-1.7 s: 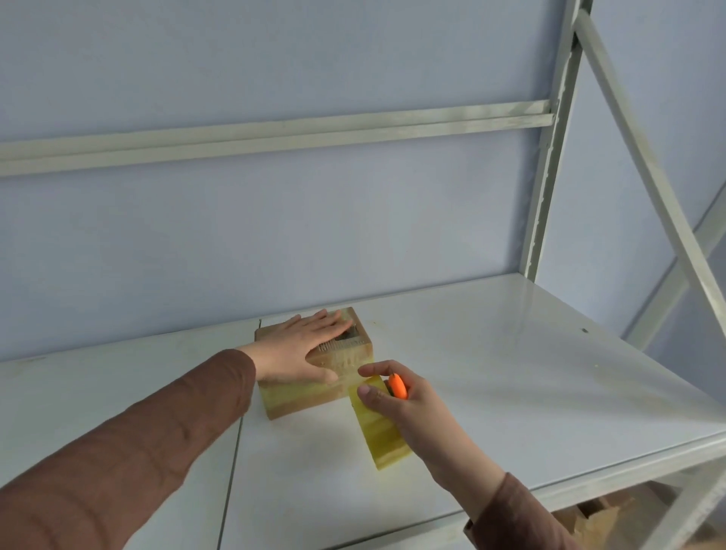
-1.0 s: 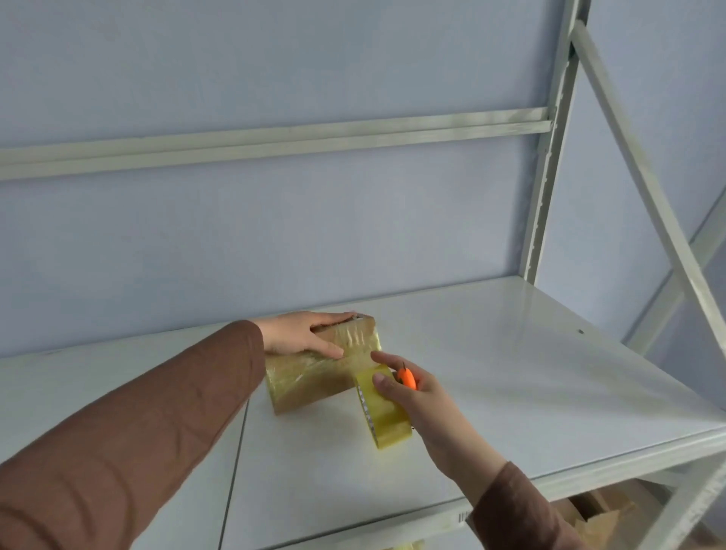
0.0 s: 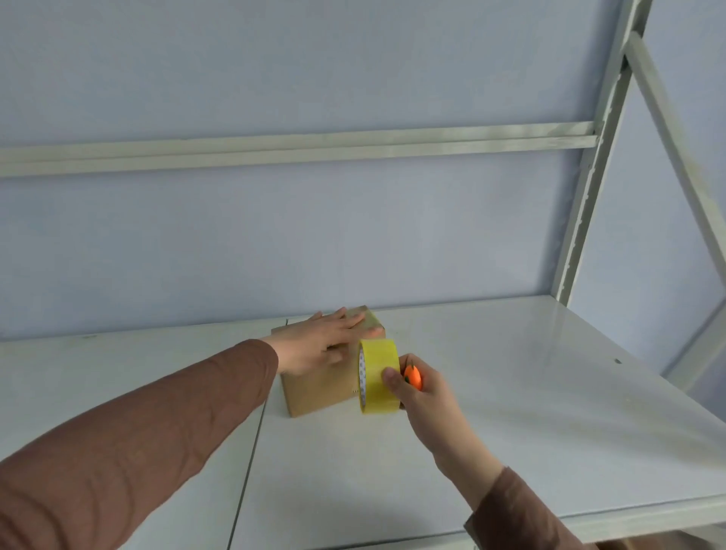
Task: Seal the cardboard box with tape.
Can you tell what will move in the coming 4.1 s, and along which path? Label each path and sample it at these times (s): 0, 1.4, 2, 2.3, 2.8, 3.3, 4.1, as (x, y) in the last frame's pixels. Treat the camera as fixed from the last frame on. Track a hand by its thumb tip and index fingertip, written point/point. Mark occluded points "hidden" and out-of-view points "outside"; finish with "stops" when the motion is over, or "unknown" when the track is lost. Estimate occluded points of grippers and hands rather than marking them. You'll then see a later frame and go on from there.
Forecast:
brown cardboard box: (329, 365) (324, 351) (324, 351) (324, 351) (324, 351) (323, 349) (330, 358)
yellow tape roll: (379, 376) (364, 421) (352, 425) (353, 420) (328, 437) (323, 448) (386, 403)
orange carrot-shaped cutter: (413, 378) (385, 339) (395, 363) (375, 324) (374, 330) (378, 342) (421, 392)
left hand: (342, 347)/(376, 329) (363, 373)/(374, 382) (360, 380)/(368, 388) (362, 376)/(367, 385) (339, 390)/(344, 397) (340, 392)/(343, 397) (370, 289)/(373, 293)
right hand: (386, 371)/(399, 389) (381, 338)/(387, 336) (394, 353)/(391, 348) (366, 332)/(364, 319) (355, 350)/(368, 330) (374, 345)/(374, 333) (389, 387)/(379, 364)

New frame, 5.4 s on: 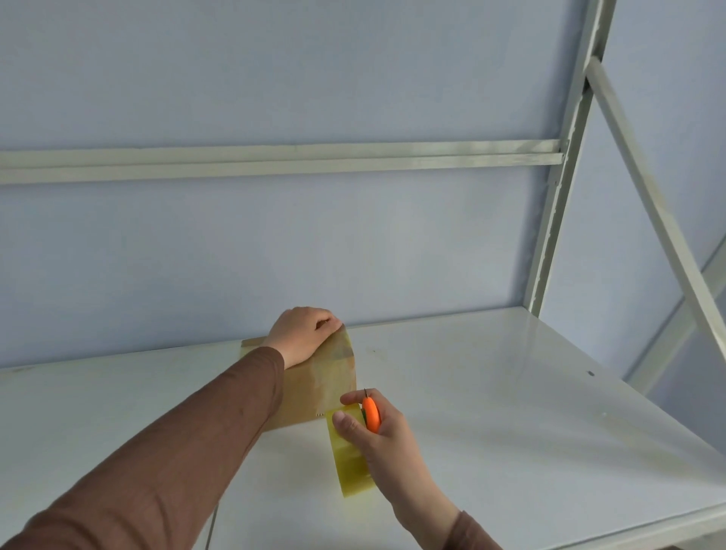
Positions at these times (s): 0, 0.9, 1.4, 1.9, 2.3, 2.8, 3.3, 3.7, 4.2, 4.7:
brown cardboard box: (305, 379) (300, 395) (299, 394) (299, 391) (302, 387) (297, 393) (296, 388) (299, 382) (305, 388) (306, 380)
yellow tape roll: (353, 450) (360, 426) (364, 400) (351, 362) (360, 437) (347, 371) (336, 336) (366, 452) (367, 432) (361, 424)
orange carrot-shaped cutter: (370, 414) (380, 389) (395, 375) (387, 392) (389, 428) (383, 360) (369, 357) (397, 435) (392, 402) (383, 391)
left hand: (339, 319)/(336, 335) (319, 365)/(331, 339) (328, 391)/(342, 331) (329, 394)/(339, 343) (326, 396)/(342, 341) (318, 354)/(342, 327) (320, 377)/(330, 336) (319, 365)/(337, 336) (316, 345)/(350, 332) (329, 411)/(333, 321)
right hand: (334, 412)/(341, 405) (349, 383)/(345, 379) (371, 356)/(366, 341) (356, 381)/(357, 393) (359, 424)/(373, 448) (353, 344)/(342, 362) (345, 355)/(341, 361) (369, 429)/(385, 452) (362, 395)/(358, 410) (351, 384)/(351, 400)

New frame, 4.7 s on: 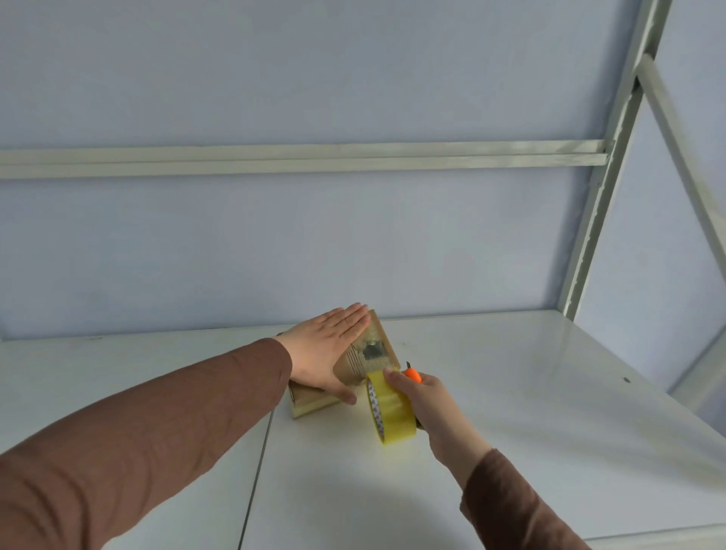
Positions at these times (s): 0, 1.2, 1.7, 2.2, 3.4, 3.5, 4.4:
yellow tape roll: (390, 406) (361, 425) (357, 426) (357, 424) (283, 455) (269, 460) (172, 460)
orange carrot-shaped cutter: (412, 378) (386, 400) (396, 356) (366, 363) (325, 372) (302, 382) (230, 452)
left hand: (360, 393)/(367, 311) (310, 365)/(315, 344) (358, 380)/(359, 390) (359, 380)/(361, 389) (311, 401)/(320, 411) (300, 403)/(305, 415) (260, 395)/(261, 352)
right hand: (382, 368)/(381, 384) (356, 383)/(378, 411) (388, 363)/(398, 358) (366, 362)/(370, 357) (307, 380)/(315, 366) (284, 393)/(298, 382) (289, 393)/(294, 397)

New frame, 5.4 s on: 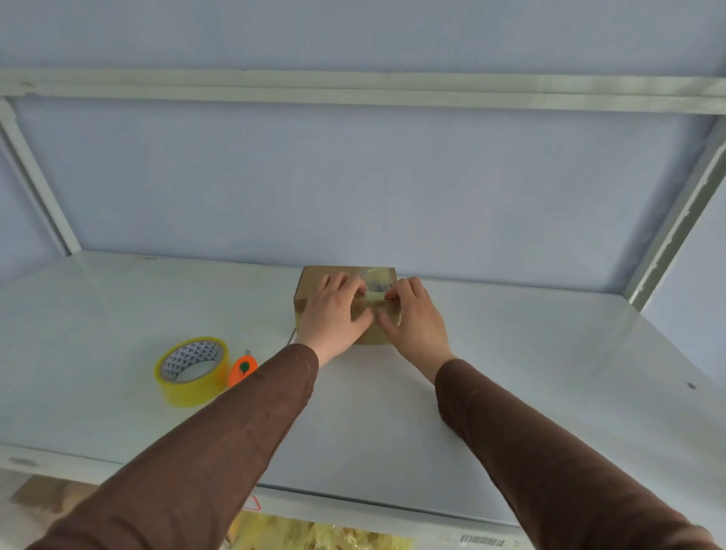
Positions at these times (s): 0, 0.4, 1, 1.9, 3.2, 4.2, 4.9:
brown cardboard box: (347, 304) (349, 304) (358, 349) (358, 352) (364, 347) (379, 364) (386, 340)
left hand: (367, 310)/(360, 297) (357, 313)/(355, 285) (322, 332)/(315, 305) (360, 355)/(365, 302) (339, 313)/(321, 294) (371, 321)/(359, 293) (323, 282)/(334, 304)
right hand: (380, 311)/(390, 300) (383, 314)/(397, 291) (404, 339)/(423, 322) (365, 352)/(382, 307) (397, 320)/(415, 302) (393, 345)/(400, 302) (449, 284)/(429, 303)

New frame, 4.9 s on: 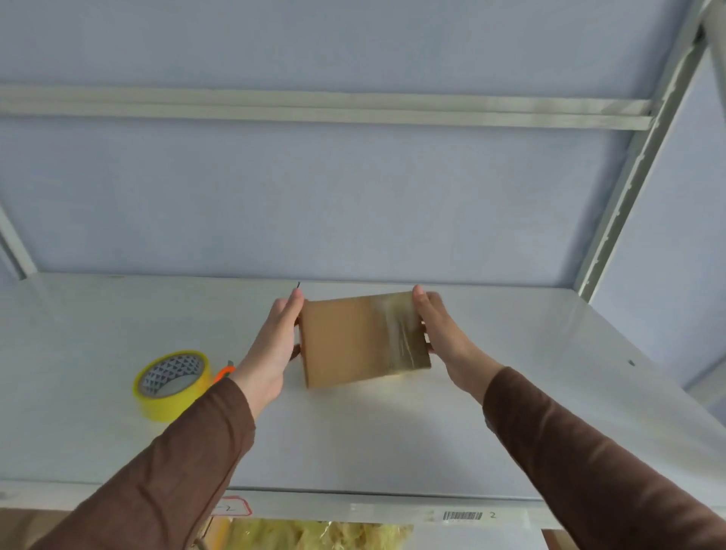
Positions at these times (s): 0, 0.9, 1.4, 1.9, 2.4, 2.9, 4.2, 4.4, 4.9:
yellow tape roll: (172, 384) (172, 384) (172, 384) (180, 393) (245, 401) (332, 413) (378, 408) (377, 412) (381, 418)
orange carrot-shaped cutter: (225, 373) (225, 373) (225, 373) (226, 386) (277, 355) (416, 316) (406, 388) stops
left hand: (302, 288)/(313, 309) (323, 305)/(321, 301) (333, 328)/(319, 311) (211, 387)/(217, 358) (267, 375)/(275, 371) (340, 369)/(332, 377) (372, 269)/(368, 275) (365, 276)/(363, 288) (380, 272)/(372, 289)
right hand: (419, 283)/(402, 303) (379, 303)/(407, 302) (396, 296)/(397, 268) (218, 389)/(253, 340) (253, 360)/(262, 366) (388, 300)/(406, 331) (373, 378)/(371, 373) (372, 385)/(370, 378) (375, 386)/(370, 376)

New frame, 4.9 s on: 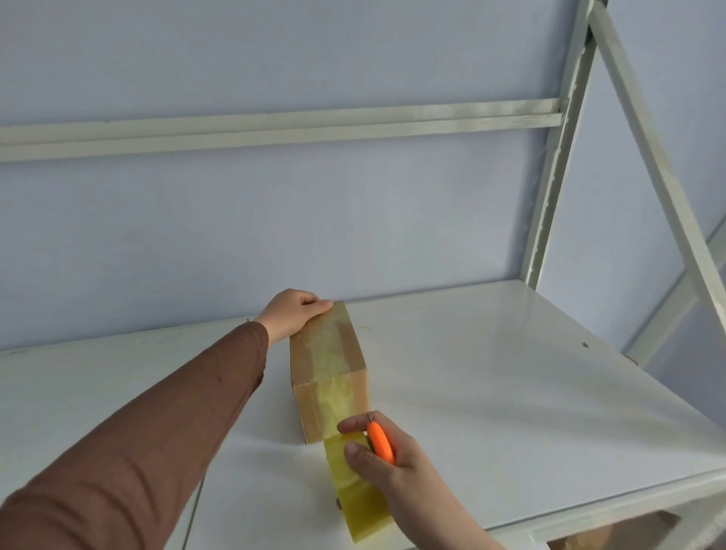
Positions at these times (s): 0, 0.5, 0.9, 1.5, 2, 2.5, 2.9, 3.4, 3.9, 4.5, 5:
brown cardboard box: (329, 371) (329, 371) (336, 375) (319, 365) (313, 358) (317, 353) (302, 369) (305, 380) (304, 382) (307, 373) (295, 361)
yellow tape roll: (357, 485) (375, 490) (382, 452) (313, 294) (329, 333) (377, 449) (341, 395) (325, 352) (332, 362) (384, 492) (321, 322)
orange carrot-shaped cutter: (381, 442) (395, 444) (411, 396) (360, 283) (374, 314) (399, 405) (398, 398) (371, 371) (376, 354) (417, 442) (375, 337)
left hand: (332, 301)/(327, 320) (322, 417)/(342, 347) (326, 360)/(340, 322) (308, 348)/(323, 295) (305, 340)/(318, 293) (317, 330)/(331, 288) (270, 316)/(278, 290) (306, 420)/(309, 328) (305, 383)/(321, 358) (308, 374)/(324, 336) (268, 297)/(290, 279)
right hand: (345, 445)/(338, 434) (360, 447)/(352, 434) (371, 395)/(358, 376) (327, 280)/(319, 281) (337, 317)/(337, 328) (362, 407)/(371, 429) (359, 404)/(347, 400) (337, 377)/(339, 381) (336, 354)/(352, 372) (371, 451)/(376, 467) (334, 346)/(328, 343)

